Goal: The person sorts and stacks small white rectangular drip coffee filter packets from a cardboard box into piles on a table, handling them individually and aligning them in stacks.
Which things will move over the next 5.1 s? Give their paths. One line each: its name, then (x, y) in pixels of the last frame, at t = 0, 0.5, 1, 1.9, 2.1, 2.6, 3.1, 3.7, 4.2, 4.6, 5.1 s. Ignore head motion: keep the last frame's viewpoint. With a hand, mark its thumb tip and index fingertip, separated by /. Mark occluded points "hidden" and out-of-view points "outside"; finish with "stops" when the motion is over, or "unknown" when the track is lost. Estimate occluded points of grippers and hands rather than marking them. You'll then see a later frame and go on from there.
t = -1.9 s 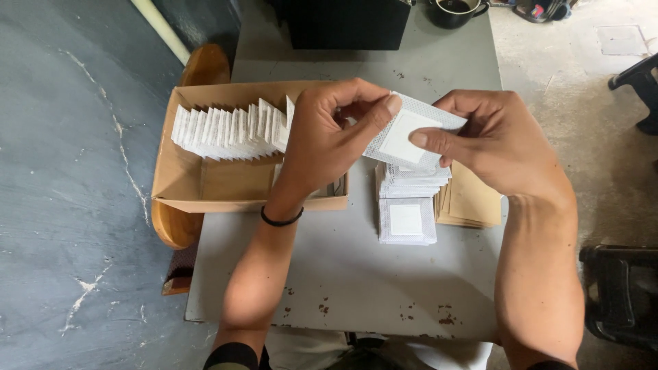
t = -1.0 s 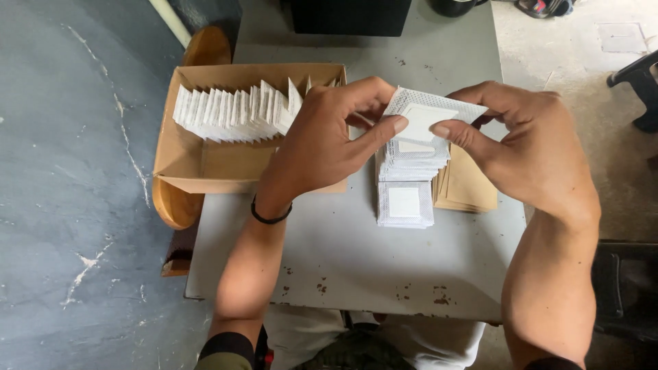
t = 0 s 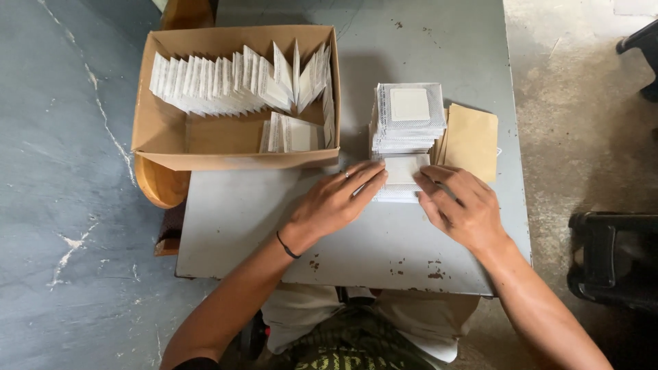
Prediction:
white drip coffee filter packet: (303, 138) (303, 138) (303, 138) (303, 138) (303, 138) (298, 136) (287, 72) (401, 37) (406, 81) (406, 79) (383, 51)
left hand: (370, 181)/(388, 173) (385, 198)/(386, 174) (383, 195)/(381, 171) (366, 187)/(374, 174) (264, 105)/(261, 103) (268, 128)/(265, 140) (263, 62)/(246, 76) (375, 82)/(366, 82) (388, 70)/(386, 76) (398, 80)/(371, 87) (385, 23)/(374, 26)
right hand: (420, 186)/(417, 181) (415, 194)/(415, 181) (421, 184)/(416, 175) (424, 184)/(421, 185) (415, 185)/(416, 195) (357, 111)/(363, 126) (367, 66)/(370, 82) (437, 41)/(438, 38) (413, 48)/(408, 52) (401, 35)/(416, 57) (412, 76)/(414, 73)

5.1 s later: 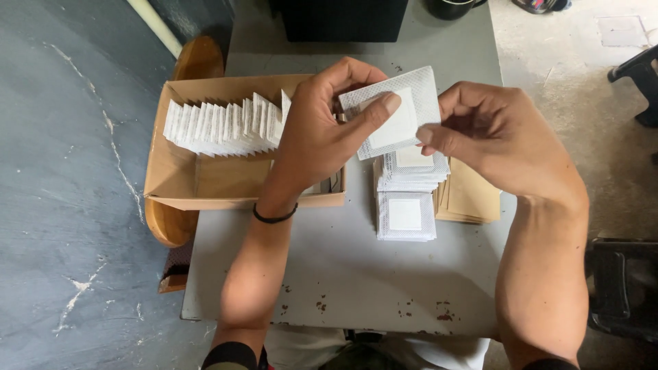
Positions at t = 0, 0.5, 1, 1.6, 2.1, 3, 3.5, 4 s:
white drip coffee filter packet: (392, 114) (422, 96) (417, 102) (419, 101) (420, 108) (421, 94) (413, 98) (412, 101)
left hand: (395, 97)/(384, 96) (401, 107)/(408, 93) (395, 101)/(403, 90) (398, 101)/(397, 101) (399, 90)/(401, 91) (399, 116)/(372, 121) (395, 95)/(385, 104) (395, 88)/(396, 88)
right hand: (419, 136)/(421, 133) (412, 122)/(418, 105) (405, 128)/(404, 110) (409, 121)/(402, 103) (399, 129)/(392, 116) (414, 104)/(411, 93) (406, 124)/(400, 111) (400, 128)/(394, 114)

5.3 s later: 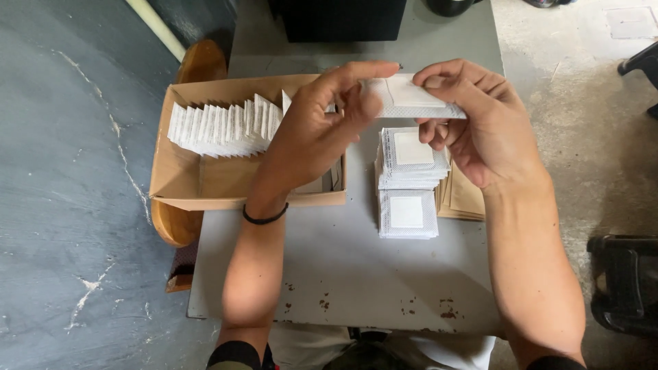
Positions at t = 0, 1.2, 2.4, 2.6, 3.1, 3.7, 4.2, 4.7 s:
white drip coffee filter packet: (413, 96) (407, 157) (385, 125) (388, 114) (424, 103) (420, 172) (415, 224) (410, 213)
left hand: (377, 98)/(395, 74) (389, 158)/(384, 157) (367, 132)/(348, 140) (375, 123)/(350, 136) (412, 116)/(391, 140) (390, 179)/(367, 192) (387, 224)/(384, 226) (382, 213)/(380, 216)
right hand: (424, 83)/(418, 86) (412, 161)/(418, 159) (427, 114)/(447, 107) (410, 140)/(414, 134) (413, 125)/(435, 125) (441, 178)/(437, 175) (433, 219)/(434, 224) (423, 210)/(434, 204)

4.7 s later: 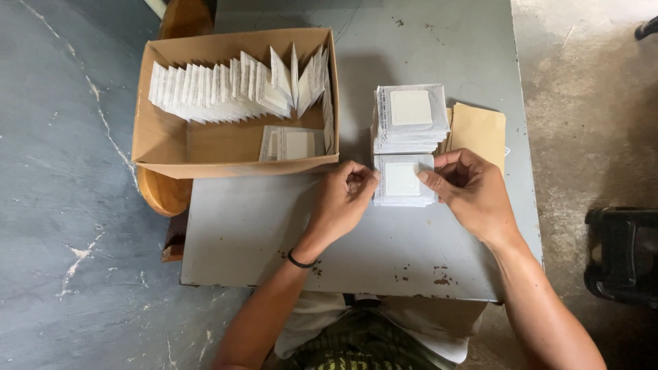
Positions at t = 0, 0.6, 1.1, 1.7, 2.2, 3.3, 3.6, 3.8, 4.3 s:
white drip coffee filter packet: (300, 145) (300, 145) (300, 145) (298, 145) (324, 97) (399, 98) (406, 100) (405, 96) (408, 92)
left hand: (374, 178)/(372, 182) (376, 180)/(369, 188) (283, 119)/(272, 128) (285, 139)/(263, 134) (303, 72)/(276, 90) (396, 71)/(393, 79) (401, 69)/(398, 80) (408, 63)/(389, 90) (415, 73)/(367, 92)
right hand: (416, 175)/(429, 169) (422, 169)/(434, 169) (433, 169)/(444, 177) (387, 99)/(405, 113) (385, 100)/(386, 85) (423, 73)/(425, 76) (407, 86)/(419, 86) (406, 81)/(411, 79) (416, 64)/(418, 69)

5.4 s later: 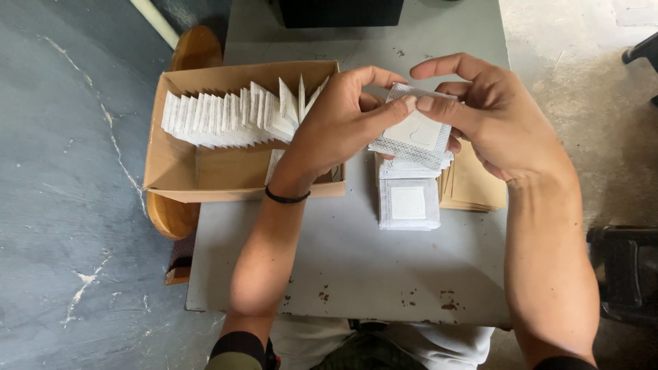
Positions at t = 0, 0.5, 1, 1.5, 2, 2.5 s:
white drip coffee filter packet: (415, 127) (415, 129) (433, 106) (439, 135) (416, 159) (405, 172)
left hand: (415, 103)/(410, 94) (413, 102)/(410, 83) (409, 140)/(408, 53) (424, 137)/(401, 143) (396, 142)/(381, 162) (389, 159)/(388, 143)
right hand: (418, 103)/(412, 79) (416, 101)/(409, 85) (437, 94)/(433, 65) (443, 125)/(450, 107) (450, 126)/(432, 152) (435, 154)/(429, 124)

